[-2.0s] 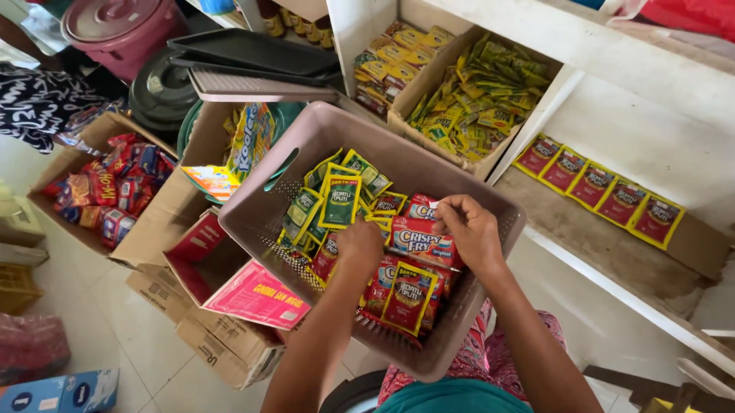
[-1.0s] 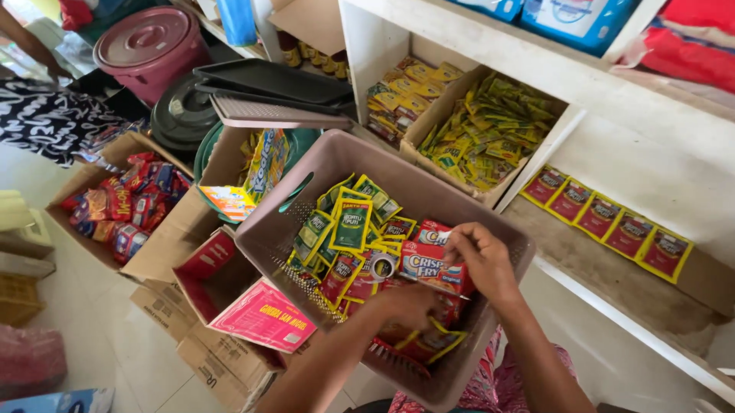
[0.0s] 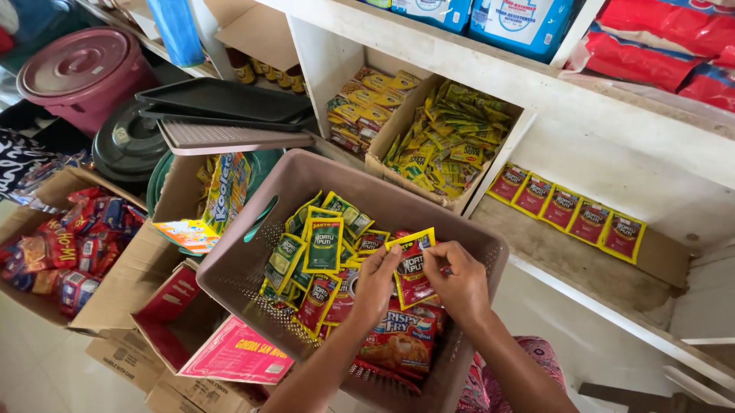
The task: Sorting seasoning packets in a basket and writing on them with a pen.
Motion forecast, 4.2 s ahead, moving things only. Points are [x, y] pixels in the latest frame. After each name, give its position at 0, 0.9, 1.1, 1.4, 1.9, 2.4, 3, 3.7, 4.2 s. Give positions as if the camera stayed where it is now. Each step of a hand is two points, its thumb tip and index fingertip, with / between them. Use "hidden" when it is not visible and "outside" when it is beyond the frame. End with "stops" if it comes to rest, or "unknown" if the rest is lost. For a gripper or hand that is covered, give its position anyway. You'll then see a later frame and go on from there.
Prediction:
left hand: [396, 248]/[407, 252] [392, 248]/[403, 251] [393, 251]/[403, 255] [396, 253]/[404, 261] [399, 252]/[411, 258] [397, 252]/[409, 259] [396, 251]/[408, 254] [413, 257]/[415, 253] [409, 255]/[414, 252]
right hand: [425, 255]/[432, 254] [424, 256]/[430, 254] [423, 258]/[430, 256] [419, 260]/[427, 260] [419, 260]/[427, 260] [417, 259]/[422, 254] [424, 254]/[448, 231] [426, 256]/[436, 236] [430, 252]/[436, 235]

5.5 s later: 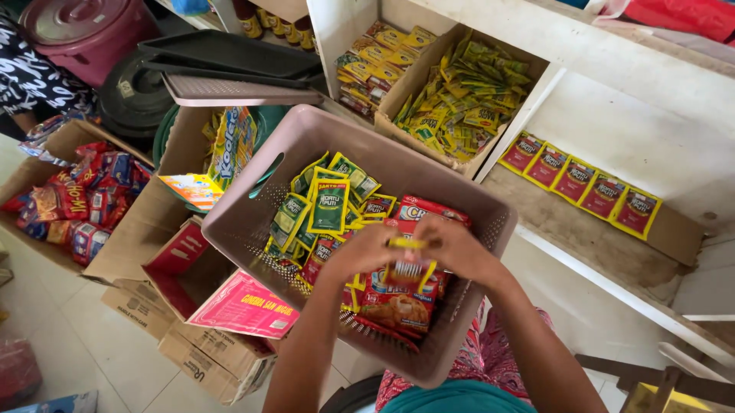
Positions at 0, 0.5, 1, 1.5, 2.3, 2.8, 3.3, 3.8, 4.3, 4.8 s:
red and yellow Datu Puti sachet: [408, 263] [407, 290] [408, 290] [394, 271] [370, 199] [388, 217] [403, 228] [421, 239] [424, 244] [424, 244]
left hand: [412, 253]/[397, 248] [384, 267]/[395, 261] [393, 273]/[399, 261] [385, 274]/[381, 263] [347, 180]/[355, 174] [377, 191]/[378, 186] [395, 204]/[402, 201] [403, 212]/[415, 212] stops
right hand: [417, 247]/[421, 235] [414, 245]/[413, 254] [420, 264]/[409, 251] [428, 263]/[429, 257] [408, 261]/[415, 258] [409, 260]/[408, 251] [451, 202]/[462, 201] [430, 200]/[441, 201] [432, 198]/[450, 220] [434, 197]/[454, 219]

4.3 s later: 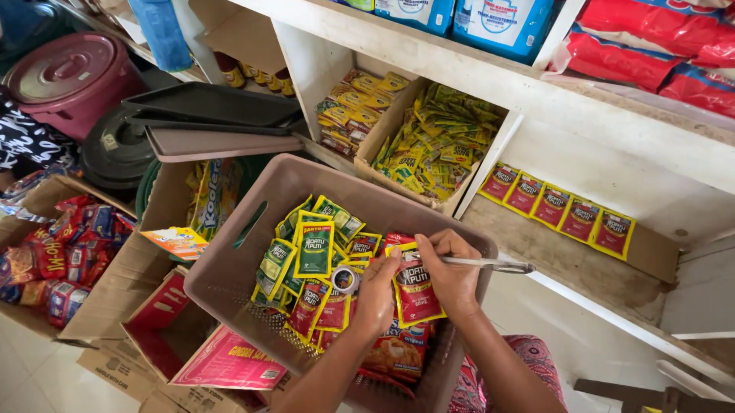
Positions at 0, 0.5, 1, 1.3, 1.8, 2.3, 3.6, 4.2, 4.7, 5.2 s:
red and yellow Datu Puti sachet: [416, 285] [416, 285] [418, 285] [417, 285] [417, 284] [418, 285] [505, 275] [525, 268] [522, 266] [476, 251]
clear ballpoint pen: [478, 263] [478, 264] [477, 264] [477, 264] [475, 263] [475, 263] [590, 336] [608, 332] [607, 330] [566, 319]
left hand: [395, 253]/[407, 253] [394, 253]/[408, 253] [395, 254]/[408, 256] [395, 253]/[409, 255] [396, 254]/[407, 259] [397, 254]/[406, 258] [484, 244]/[505, 242] unknown
right hand: [420, 239]/[439, 259] [421, 239]/[443, 259] [422, 238]/[445, 259] [422, 238]/[442, 259] [420, 239]/[441, 259] [422, 240]/[441, 260] [517, 283]/[513, 281] [547, 277]/[542, 279] [545, 275]/[539, 277] [496, 270]/[491, 266]

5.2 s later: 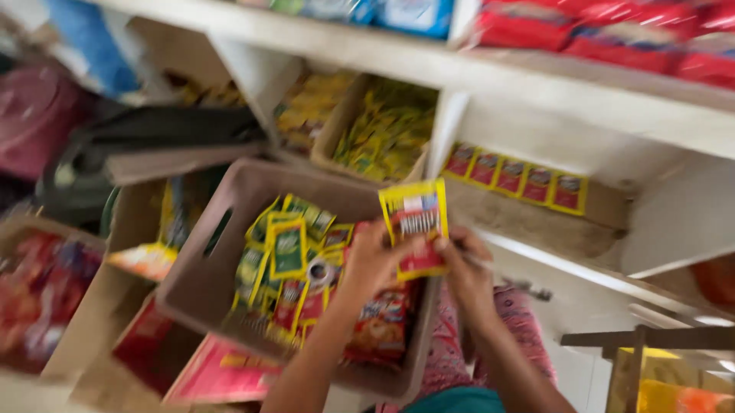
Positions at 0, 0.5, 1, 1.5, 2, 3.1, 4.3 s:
red and yellow Datu Puti sachet: [417, 228] [292, 191] [396, 211] [557, 196] [590, 217] hidden [605, 200]
left hand: [416, 238]/[411, 220] [296, 198]/[289, 189] [396, 216]/[397, 205] [549, 207]/[541, 199] [579, 234]/[573, 230] [587, 240]/[592, 236] [332, 244]/[332, 228]
right hand: [438, 242]/[434, 240] [368, 289]/[376, 283] [419, 235]/[424, 216] [557, 218]/[557, 206] [599, 230]/[601, 224] [618, 203]/[626, 202] [403, 275]/[401, 265]

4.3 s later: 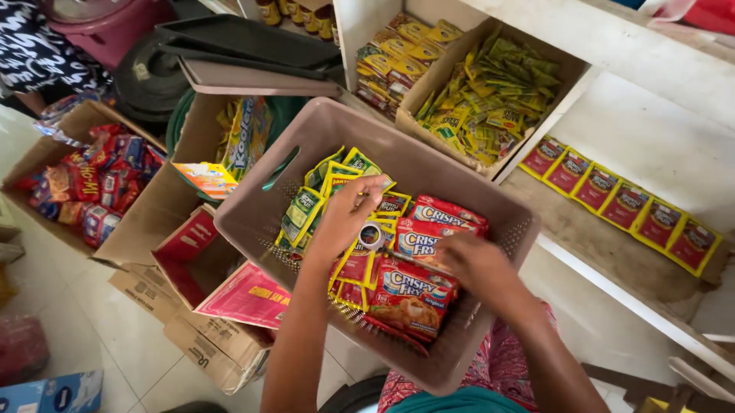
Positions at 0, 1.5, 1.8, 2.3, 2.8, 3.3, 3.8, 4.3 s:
clear ballpoint pen: hidden [426, 230] [474, 286] [526, 287] [540, 295] [543, 292] [404, 241] [420, 267]
left hand: [381, 198]/[385, 181] [418, 146]/[421, 133] [413, 153]/[417, 145] [428, 174]/[436, 166] [440, 179]/[449, 170] [352, 172]/[356, 163] [366, 217]/[360, 204] [361, 209]/[358, 199]
right hand: [447, 250]/[447, 239] [419, 247]/[419, 232] [435, 253]/[439, 242] [446, 244]/[456, 243] [459, 237]/[470, 237] [500, 239]/[508, 235] [440, 254]/[441, 250] [448, 259]/[446, 249]

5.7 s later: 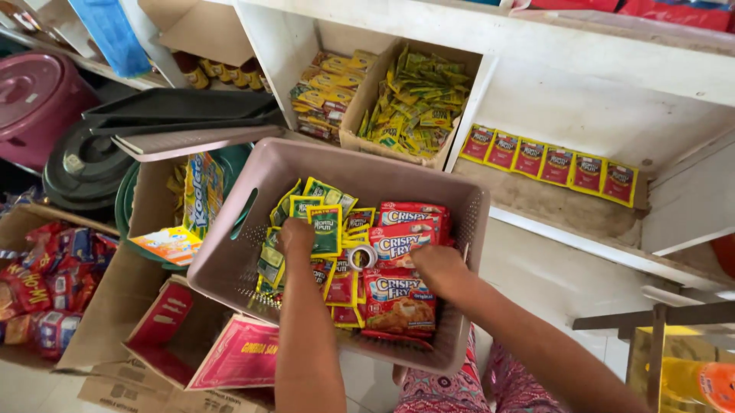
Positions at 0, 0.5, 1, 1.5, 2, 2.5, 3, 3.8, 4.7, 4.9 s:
clear ballpoint pen: [397, 274] [405, 256] [418, 215] hidden hidden hidden hidden hidden hidden hidden
green and yellow Datu Puti sachet: [325, 231] [332, 209] [388, 259] [390, 265] [406, 260] [408, 297] stops
roll of white price labels: [362, 258] [362, 258] [361, 260] [361, 261] [361, 263] [367, 251] [414, 231] [435, 237] stops
left hand: [306, 220]/[301, 225] [317, 206]/[313, 200] [374, 238]/[376, 235] [389, 246]/[388, 235] [377, 242]/[381, 234] [357, 248]/[354, 236] [405, 227]/[403, 214] [424, 249]/[422, 240] stops
right hand: [420, 265]/[417, 261] [436, 264]/[436, 260] [438, 234]/[439, 237] [436, 224]/[437, 225] [413, 242]/[416, 232] [416, 234]/[419, 228] [420, 266]/[430, 247] [437, 252]/[438, 250] stops

